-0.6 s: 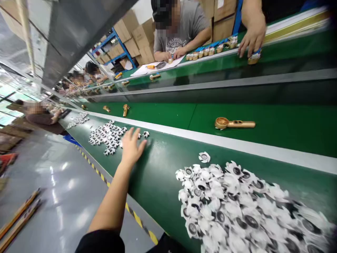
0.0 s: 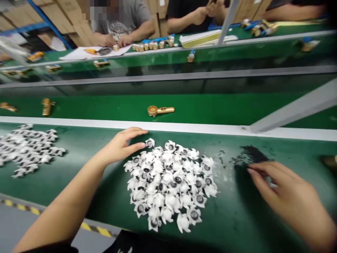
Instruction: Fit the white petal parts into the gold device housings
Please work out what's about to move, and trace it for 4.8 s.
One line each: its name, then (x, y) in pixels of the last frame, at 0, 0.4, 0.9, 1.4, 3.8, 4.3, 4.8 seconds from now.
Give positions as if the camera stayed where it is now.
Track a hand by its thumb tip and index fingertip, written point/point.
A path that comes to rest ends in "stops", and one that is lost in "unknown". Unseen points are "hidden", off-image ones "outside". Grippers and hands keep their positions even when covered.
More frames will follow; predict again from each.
white petal part: (150, 143) (151, 143) (150, 139) (163, 151) (123, 153) (76, 146) (76, 146)
white petal part: hidden hidden hidden hidden hidden (135, 161) (121, 148)
left hand: (142, 144)/(145, 133) (155, 146)/(160, 140) (148, 144)/(152, 135) (164, 159)/(165, 149) (116, 161)/(117, 151) (139, 167)/(140, 156) (125, 150)/(123, 142)

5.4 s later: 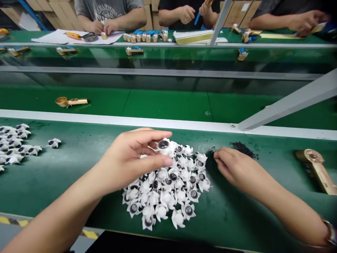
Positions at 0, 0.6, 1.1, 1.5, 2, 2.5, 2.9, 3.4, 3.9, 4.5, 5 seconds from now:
white petal part: (166, 147) (191, 169) (191, 163) (187, 140) (180, 130) (169, 117) (169, 122) (169, 122) (195, 106) hidden hidden
white petal part: hidden hidden hidden hidden hidden hidden hidden hidden hidden (163, 141) (168, 129)
gold device housing: hidden (247, 102) (247, 102) (247, 102) (230, 95) (170, 108) (157, 115) (164, 121) (196, 104) (125, 108) (125, 108)
left hand: (171, 161)/(173, 137) (209, 202)/(200, 169) (206, 188)/(200, 160) (196, 157)/(193, 136) (184, 140)/(181, 126) (176, 131)/(172, 113) (178, 136)/(170, 115) (179, 136)/(171, 119) (164, 136)/(171, 124) (163, 148)/(170, 143) (171, 138)/(174, 129)
right hand: (219, 160)/(217, 161) (202, 166)/(201, 174) (202, 164)/(200, 168) (212, 121)/(210, 119) (212, 92)/(215, 86) (187, 127)/(189, 124) (182, 136)/(189, 143) (186, 137)/(184, 124) (197, 112)/(202, 106) (223, 154)/(220, 153) (216, 148)/(218, 153)

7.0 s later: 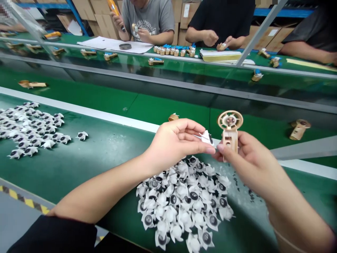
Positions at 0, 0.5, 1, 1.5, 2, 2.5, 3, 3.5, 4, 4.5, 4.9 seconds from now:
white petal part: (207, 138) (201, 135) (194, 134) (218, 122) (182, 107) stops
white petal part: hidden hidden hidden hidden (183, 149) (180, 147) (220, 158) (209, 140) (203, 128) (205, 134) (202, 136)
gold device housing: (230, 131) (215, 140) (205, 142) (226, 124) (178, 116) stops
gold device housing: (299, 129) (299, 129) (299, 129) (299, 129) (299, 129) (299, 129) (299, 129) (299, 129) (222, 115) (219, 138) (215, 142)
left hand: (215, 154)/(206, 134) (212, 147)/(202, 134) (207, 141)/(199, 135) (190, 148)/(196, 140) (190, 154)/(188, 149) (184, 152)/(183, 147) (224, 175)/(219, 152) (217, 149)/(209, 136) (211, 140)/(203, 126) (212, 146)/(205, 128) (209, 144)/(203, 132)
right hand: (218, 142)/(219, 138) (214, 158)/(213, 155) (215, 158)/(212, 144) (220, 132)/(225, 123) (251, 172)/(246, 171) (238, 170)/(235, 172) (227, 157)/(224, 162) (226, 138)/(224, 131) (216, 126)/(216, 129) (210, 152)/(217, 160) (213, 156)/(220, 160)

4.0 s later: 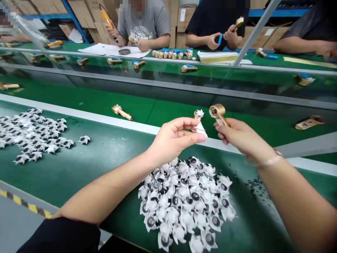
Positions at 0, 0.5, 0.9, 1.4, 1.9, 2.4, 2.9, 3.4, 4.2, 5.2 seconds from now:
white petal part: (200, 129) (203, 134) (200, 136) (214, 120) hidden hidden hidden hidden hidden hidden
white petal part: hidden hidden hidden hidden (176, 159) (170, 154) (215, 146) (217, 148) (220, 154) (203, 131)
gold device housing: (219, 116) (215, 139) (212, 142) (224, 124) (143, 113) stops
gold device housing: (309, 122) (309, 122) (309, 122) (309, 122) (309, 122) (309, 122) (309, 122) (309, 122) (309, 122) (221, 104)
left hand: (208, 140)/(201, 127) (210, 146)/(203, 129) (207, 144)/(201, 133) (189, 150)/(181, 145) (179, 163)/(175, 158) (170, 162)/(171, 157) (215, 142)/(216, 138) (227, 157)/(224, 148) (226, 168)/(220, 149) (211, 142)/(200, 127)
right hand: (215, 126)/(215, 129) (209, 152)/(217, 160) (212, 156)/(219, 160) (216, 132)/(226, 137) (247, 166)/(245, 165) (240, 172)/(239, 176) (225, 153)/(220, 157) (224, 155)/(222, 157) (228, 157)/(227, 159) (208, 105)/(214, 107)

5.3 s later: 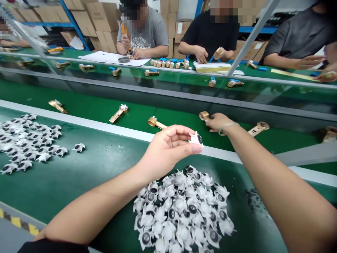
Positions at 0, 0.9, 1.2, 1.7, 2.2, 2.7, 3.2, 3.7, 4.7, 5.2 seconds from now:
white petal part: (196, 139) (196, 145) (193, 145) hidden hidden hidden hidden hidden hidden hidden
white petal part: hidden hidden hidden (168, 162) (174, 152) (184, 147) (185, 146) (188, 143) (208, 169) (198, 156)
gold device housing: (205, 117) (207, 154) (201, 155) (203, 128) (127, 119) stops
left hand: (205, 153)/(195, 137) (204, 158)/(196, 142) (203, 155)/(197, 147) (173, 172)/(168, 160) (178, 162)/(176, 151) (190, 157)/(190, 147) (188, 156)/(190, 140) (193, 152)/(189, 138) (217, 186)/(214, 165) (205, 164)/(200, 149)
right hand: (203, 120)/(206, 122) (204, 159)/(216, 173) (205, 163)/(211, 171) (204, 128)/(210, 132) (238, 179)/(234, 177) (230, 172)/(231, 178) (229, 164)/(229, 167) (230, 168)/(226, 167) (217, 171)/(217, 177) (212, 166)/(202, 158)

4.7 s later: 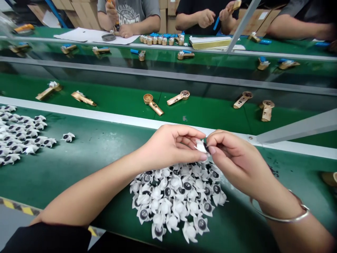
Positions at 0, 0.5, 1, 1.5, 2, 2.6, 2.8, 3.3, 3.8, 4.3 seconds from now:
white petal part: (202, 146) (191, 133) (150, 83) (187, 119) (183, 127) hidden hidden hidden hidden hidden
white petal part: hidden hidden hidden hidden hidden (150, 158) (153, 155) (152, 146) (175, 150) (167, 142)
gold device housing: (179, 98) (179, 98) (171, 93) (202, 121) (194, 126) (181, 108) stops
left hand: (210, 162)/(208, 142) (199, 140)/(194, 127) (148, 85)/(146, 76) (188, 130)/(192, 109) (187, 140)/(190, 116) (144, 161)/(163, 152) (149, 160)/(162, 157) (152, 152)/(152, 147) (181, 166)/(176, 144) (174, 153)/(170, 138)
right hand: (211, 148)/(211, 153) (207, 144)/(196, 136) (166, 99)/(167, 89) (193, 139)/(203, 105) (193, 139)/(190, 113) (180, 101)/(186, 103) (215, 129)/(213, 129) (219, 144)/(220, 151) (186, 151)/(183, 156) (183, 155)/(171, 151)

